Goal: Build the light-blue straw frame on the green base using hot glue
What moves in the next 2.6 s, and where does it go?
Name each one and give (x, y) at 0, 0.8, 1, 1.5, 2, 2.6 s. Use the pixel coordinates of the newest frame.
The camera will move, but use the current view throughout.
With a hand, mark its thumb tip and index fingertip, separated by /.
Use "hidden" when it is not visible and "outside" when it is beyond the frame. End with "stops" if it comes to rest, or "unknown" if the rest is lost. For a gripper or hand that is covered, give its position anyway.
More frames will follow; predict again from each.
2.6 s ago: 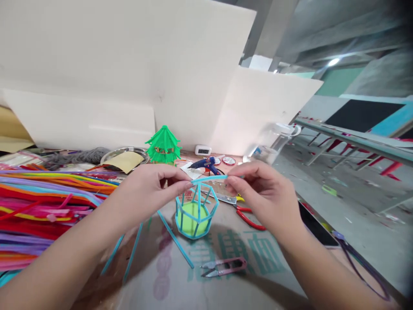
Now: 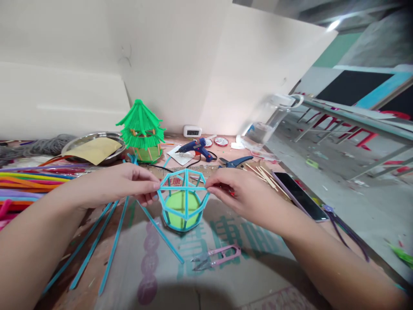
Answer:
light-blue frame on green base: (183, 201) (183, 201) (195, 195) (190, 203) stops
short light-blue pipe cleaner: (184, 189) (181, 185) (208, 161) (204, 151) hidden hidden
long light-blue pipe cleaner: (157, 227) (157, 227) (157, 227) (157, 227) (162, 218) hidden
left hand: (164, 187)/(156, 202) (164, 189)/(160, 199) (162, 193)/(166, 195) (169, 202)/(168, 205) (139, 202)/(137, 204) (176, 157)/(169, 151)
right hand: (211, 189)/(207, 192) (203, 185)/(203, 190) (225, 163)/(224, 170) (240, 151)/(231, 159) (239, 151)/(236, 149) unknown

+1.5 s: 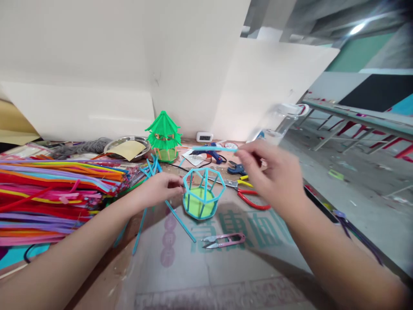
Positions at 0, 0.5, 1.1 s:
long light-blue pipe cleaner: (177, 217) (178, 208) (292, 50)
left hand: (186, 190)/(185, 194) (161, 191)/(159, 193) (200, 148)/(193, 146)
right hand: (242, 149)/(237, 156) (246, 153)/(244, 152) (239, 157)/(222, 115)

